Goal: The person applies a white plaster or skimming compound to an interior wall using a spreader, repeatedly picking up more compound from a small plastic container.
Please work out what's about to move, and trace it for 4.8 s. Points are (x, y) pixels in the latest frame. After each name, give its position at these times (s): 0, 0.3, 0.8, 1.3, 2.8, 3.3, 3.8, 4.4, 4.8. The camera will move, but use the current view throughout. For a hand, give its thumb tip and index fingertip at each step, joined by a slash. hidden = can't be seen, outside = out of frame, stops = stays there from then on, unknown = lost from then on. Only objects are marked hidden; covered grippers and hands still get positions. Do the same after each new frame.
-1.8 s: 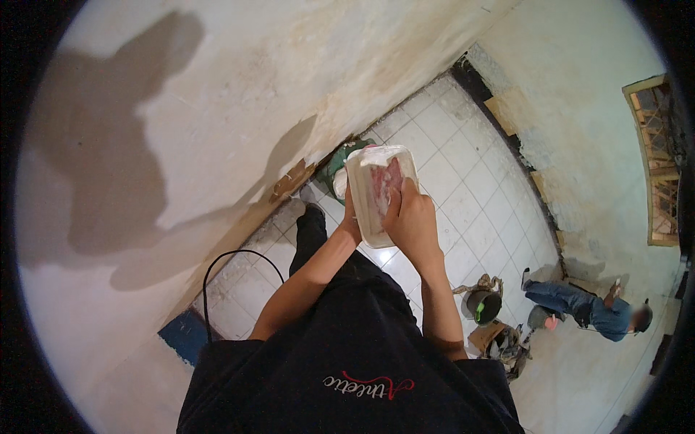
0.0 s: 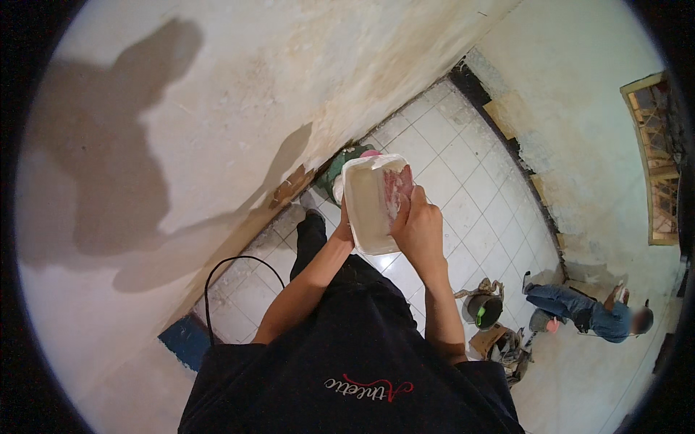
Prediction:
pink plastic plaster spreader: (395, 193) (385, 199) (383, 191) (384, 187) (387, 195) (399, 197) (384, 195) (373, 193) (375, 190)
right hand: (397, 204)/(403, 204) (400, 208)/(409, 212) (377, 219)/(382, 199) (376, 218)/(382, 194) (404, 202)/(403, 203) (408, 203)/(408, 207) (397, 202)/(398, 207) (384, 199)/(386, 201) (385, 199)/(386, 200)

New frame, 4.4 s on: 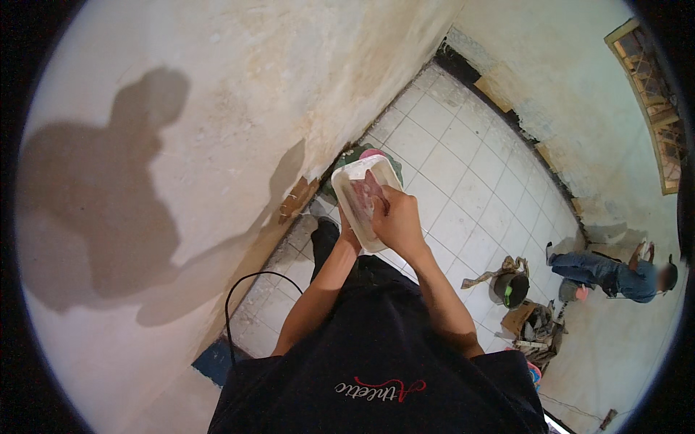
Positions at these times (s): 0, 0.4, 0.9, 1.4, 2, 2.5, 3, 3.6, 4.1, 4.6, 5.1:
white rectangular plastic container: (368, 204) (368, 204) (374, 204) (381, 204) (385, 204) hidden hidden (379, 196) (404, 205) (387, 191) (380, 194)
pink plastic plaster spreader: (367, 195) (368, 192) (373, 192) (384, 189) (386, 193) (364, 199) (352, 198) (398, 163) (417, 174) (426, 204) (400, 205)
left hand: (347, 188)/(363, 172) (346, 185)/(367, 172) (352, 183)/(373, 172) (359, 183)/(381, 172) (361, 187)/(384, 174) unknown
right hand: (378, 200)/(381, 201) (379, 199)/(381, 199) (389, 195)/(391, 195) (394, 195)/(397, 196) (403, 197)/(402, 194) (367, 228)/(368, 201) (360, 227)/(358, 202) (428, 174)/(416, 159) (449, 189)/(436, 172) (449, 218)/(445, 213) (416, 228)/(417, 216)

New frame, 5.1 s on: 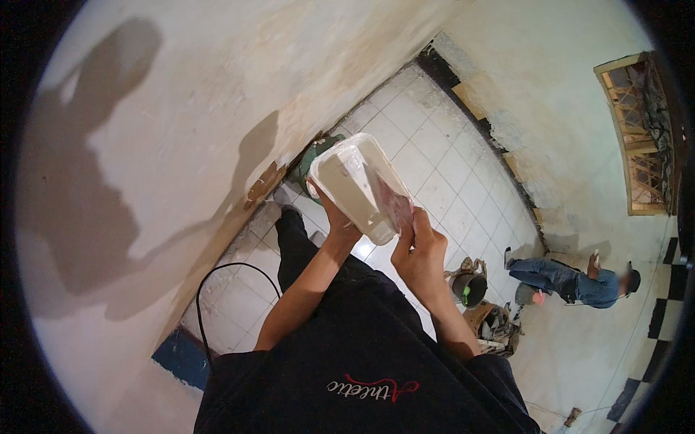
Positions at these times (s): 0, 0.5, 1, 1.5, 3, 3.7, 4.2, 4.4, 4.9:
white rectangular plastic container: (362, 187) (371, 172) (369, 172) (367, 191) (333, 182) hidden hidden hidden hidden
pink plastic plaster spreader: (389, 200) (368, 172) (357, 181) (375, 184) (356, 176) (333, 165) (326, 135) (334, 120) (359, 138)
left hand: (313, 181)/(348, 161) (343, 172)/(371, 167) (340, 169)/(369, 158) (342, 176)/(365, 165) (298, 167)/(324, 152) unknown
right hand: (403, 223)/(405, 211) (384, 207)/(379, 184) (382, 203)/(381, 184) (390, 189)/(390, 181) (372, 176)/(364, 168) (338, 161)/(333, 159) (330, 124)/(321, 129) (339, 106)/(327, 113) (372, 148)/(363, 140)

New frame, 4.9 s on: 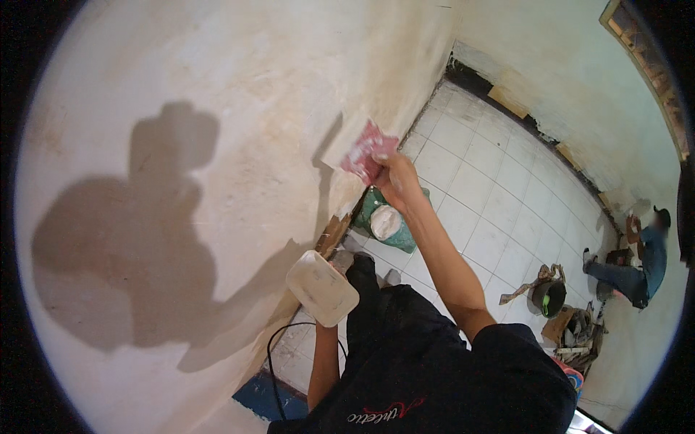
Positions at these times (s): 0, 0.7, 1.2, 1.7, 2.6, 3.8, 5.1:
white rectangular plastic container: hidden hidden (326, 277) (311, 300) (317, 286) (311, 297) (306, 317)
pink plastic plaster spreader: (363, 150) (340, 151) (328, 98) (365, 175) (308, 150) (283, 166) (339, 208)
right hand: (376, 155)/(367, 151) (339, 139)/(336, 145) (341, 90)/(332, 95) (367, 180)/(366, 178) (309, 149)/(304, 150) (300, 191)/(294, 176) (342, 212)/(337, 211)

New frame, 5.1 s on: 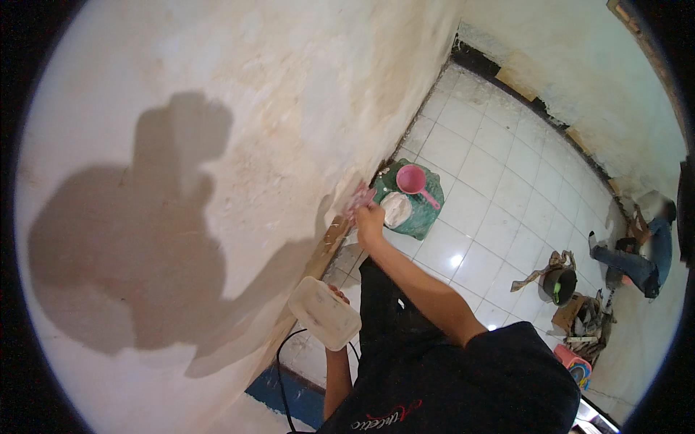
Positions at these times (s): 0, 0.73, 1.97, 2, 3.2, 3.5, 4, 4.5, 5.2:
pink plastic plaster spreader: (355, 200) (297, 193) (341, 207) (338, 204) (289, 216) (264, 194) (284, 212) (342, 218) (284, 162)
right hand: (358, 204)/(353, 204) (293, 210)/(291, 201) (335, 217)/(332, 216) (332, 216)/(328, 215) (291, 220)/(288, 223) (274, 202)/(266, 207) (285, 216)/(279, 219) (333, 219)/(328, 216) (311, 187)/(298, 185)

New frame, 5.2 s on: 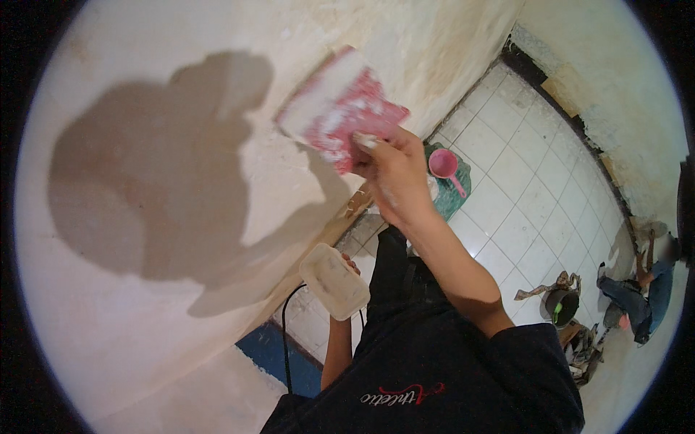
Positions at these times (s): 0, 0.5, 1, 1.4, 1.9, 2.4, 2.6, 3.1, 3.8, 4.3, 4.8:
white rectangular plastic container: (335, 281) (331, 278) (338, 264) (340, 261) (342, 260) (341, 259) (342, 260) (334, 264) (337, 260) (339, 254) (338, 266)
pink plastic plaster spreader: (340, 110) (313, 134) (328, 99) (269, 130) (330, 137) (270, 53) outside (350, 145) (374, 24) (385, 18) (362, 172)
left hand: (316, 275)/(334, 255) (312, 274)/(332, 252) (320, 256)/(343, 238) (324, 253)/(347, 237) (327, 252)/(349, 234) (324, 253)/(345, 234) (327, 254)/(347, 235) (316, 259)/(337, 240) (321, 252)/(340, 235) (322, 248)/(343, 230) (321, 260)/(338, 242)
right hand: (362, 138)/(349, 134) (307, 133)/(301, 152) (344, 121)/(329, 122) (267, 122)/(255, 129) (340, 145)/(330, 142) (295, 16)/(265, 27) (416, 7)/outside (351, 146)/(345, 146) (354, 65)/(358, 49) (362, 74)/(368, 54) (361, 186)/(358, 191)

